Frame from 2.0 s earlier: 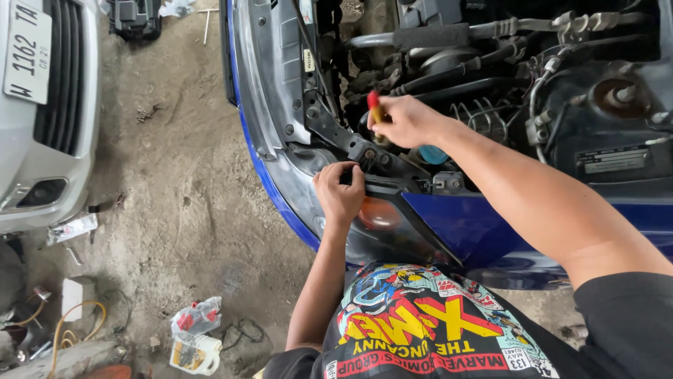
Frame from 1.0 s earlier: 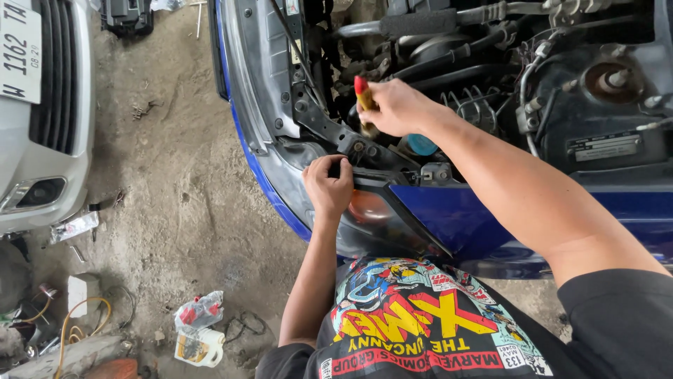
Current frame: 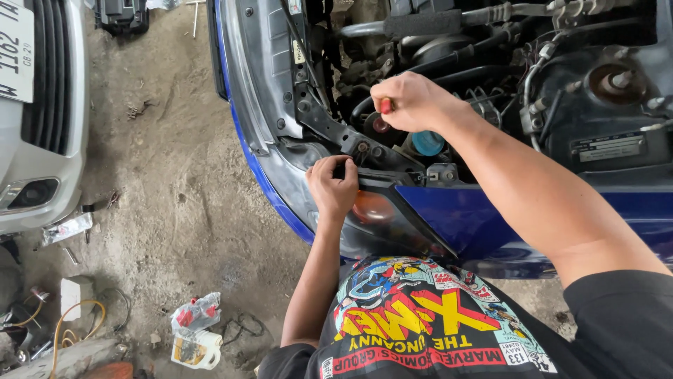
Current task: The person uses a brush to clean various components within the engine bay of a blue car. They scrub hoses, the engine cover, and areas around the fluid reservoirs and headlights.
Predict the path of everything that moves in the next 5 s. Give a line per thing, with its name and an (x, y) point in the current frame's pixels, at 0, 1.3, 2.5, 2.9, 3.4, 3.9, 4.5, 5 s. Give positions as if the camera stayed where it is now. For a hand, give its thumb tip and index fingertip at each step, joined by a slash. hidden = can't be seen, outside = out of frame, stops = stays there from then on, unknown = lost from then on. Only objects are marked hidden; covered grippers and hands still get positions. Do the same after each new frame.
yellow paintbrush with red tip: (386, 109) (386, 118) (365, 102) (367, 106) (362, 110) (367, 103) (381, 72) (379, 83)
right hand: (384, 113)/(387, 112) (380, 129)/(375, 132) (368, 116)/(370, 108) (366, 122)/(369, 116) (363, 122)/(365, 118) (362, 115)/(367, 108) (372, 83)/(377, 80) (376, 94)/(379, 84)

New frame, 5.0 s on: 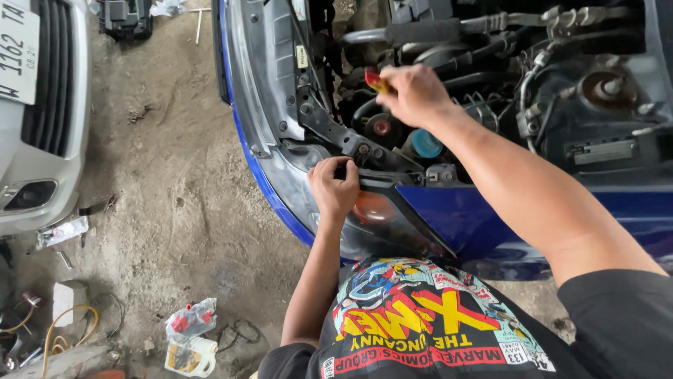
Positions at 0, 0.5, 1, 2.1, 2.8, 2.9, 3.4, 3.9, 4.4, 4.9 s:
yellow paintbrush with red tip: (381, 86) (401, 71) (394, 91) (389, 83) (408, 100) (412, 110) (411, 110) (405, 112) (404, 101) (402, 99)
right hand: (378, 97)/(381, 87) (388, 78)/(397, 71) (382, 102)/(385, 98) (384, 92)/(393, 93) (407, 116)/(407, 116) (413, 129)/(406, 128) (407, 124)/(399, 128) (405, 123)/(394, 131) (409, 105)/(394, 117) (395, 111)/(387, 113)

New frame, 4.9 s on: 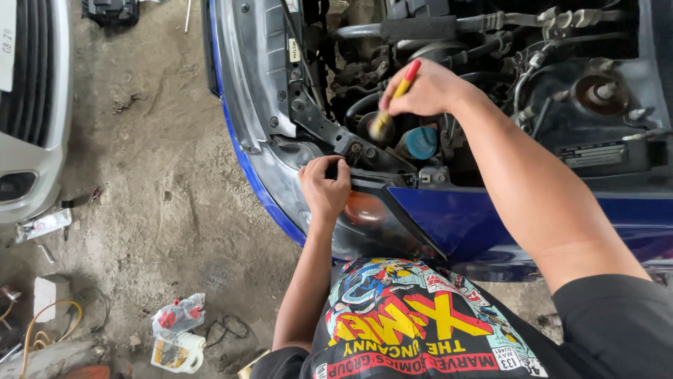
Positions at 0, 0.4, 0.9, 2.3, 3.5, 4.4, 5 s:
yellow paintbrush with red tip: (396, 98) (400, 104) (414, 64) (400, 101) (399, 107) (422, 45) (387, 83)
right hand: (389, 110)/(381, 112) (395, 116)/(388, 122) (409, 65)/(402, 69) (400, 105)/(389, 113) (396, 117)/(385, 123) (410, 38)/(417, 42) (376, 83)/(381, 88)

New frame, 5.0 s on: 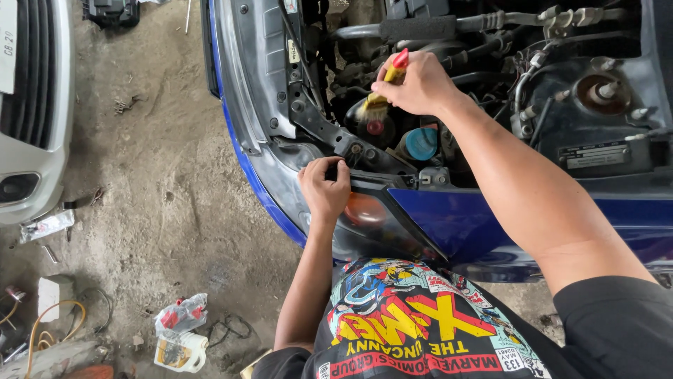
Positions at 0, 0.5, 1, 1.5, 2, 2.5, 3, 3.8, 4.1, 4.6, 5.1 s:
yellow paintbrush with red tip: (386, 85) (364, 112) (357, 107) (370, 103) (363, 110) (360, 115) (378, 90) (377, 94) (372, 99) (368, 102) (366, 103)
right hand: (374, 85)/(380, 90) (360, 117)/(371, 108) (349, 112)/(356, 107) (364, 107)/(368, 103) (356, 114)/(365, 109) (352, 121)/(360, 114) (374, 88)/(382, 92) (370, 94)/(380, 95) (363, 98)/(375, 100) (362, 103)/(375, 104) (364, 99)/(371, 104)

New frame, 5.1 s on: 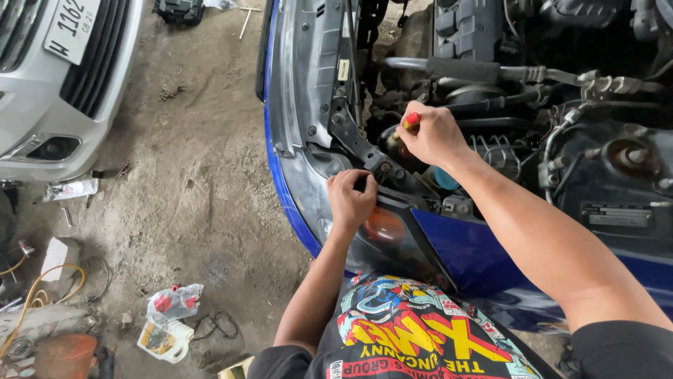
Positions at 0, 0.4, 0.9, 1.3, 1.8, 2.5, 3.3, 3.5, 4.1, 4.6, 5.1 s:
yellow paintbrush with red tip: (405, 126) (413, 127) (411, 121) (409, 121) (415, 118) (413, 119) (415, 124) (412, 124) (419, 121) (423, 124) (427, 125)
right hand: (404, 123)/(409, 128) (410, 125)/(417, 125) (403, 123)/(415, 120) (403, 124)/(415, 96) (409, 111)/(418, 99) (408, 113)/(414, 104) (411, 118)/(418, 106) (406, 121)/(414, 108) (412, 115)/(423, 100) (416, 106)/(428, 95) (426, 104)/(438, 93)

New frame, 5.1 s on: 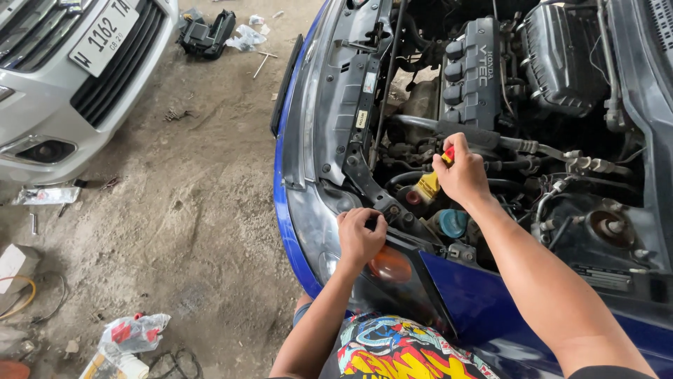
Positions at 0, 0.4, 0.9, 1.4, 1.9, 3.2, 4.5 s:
right hand: (436, 157)/(447, 149) (438, 158)/(448, 151) (429, 156)/(435, 152) (432, 156)/(438, 153) (430, 159)/(435, 156) (435, 157)/(444, 155) (435, 159)/(442, 159)

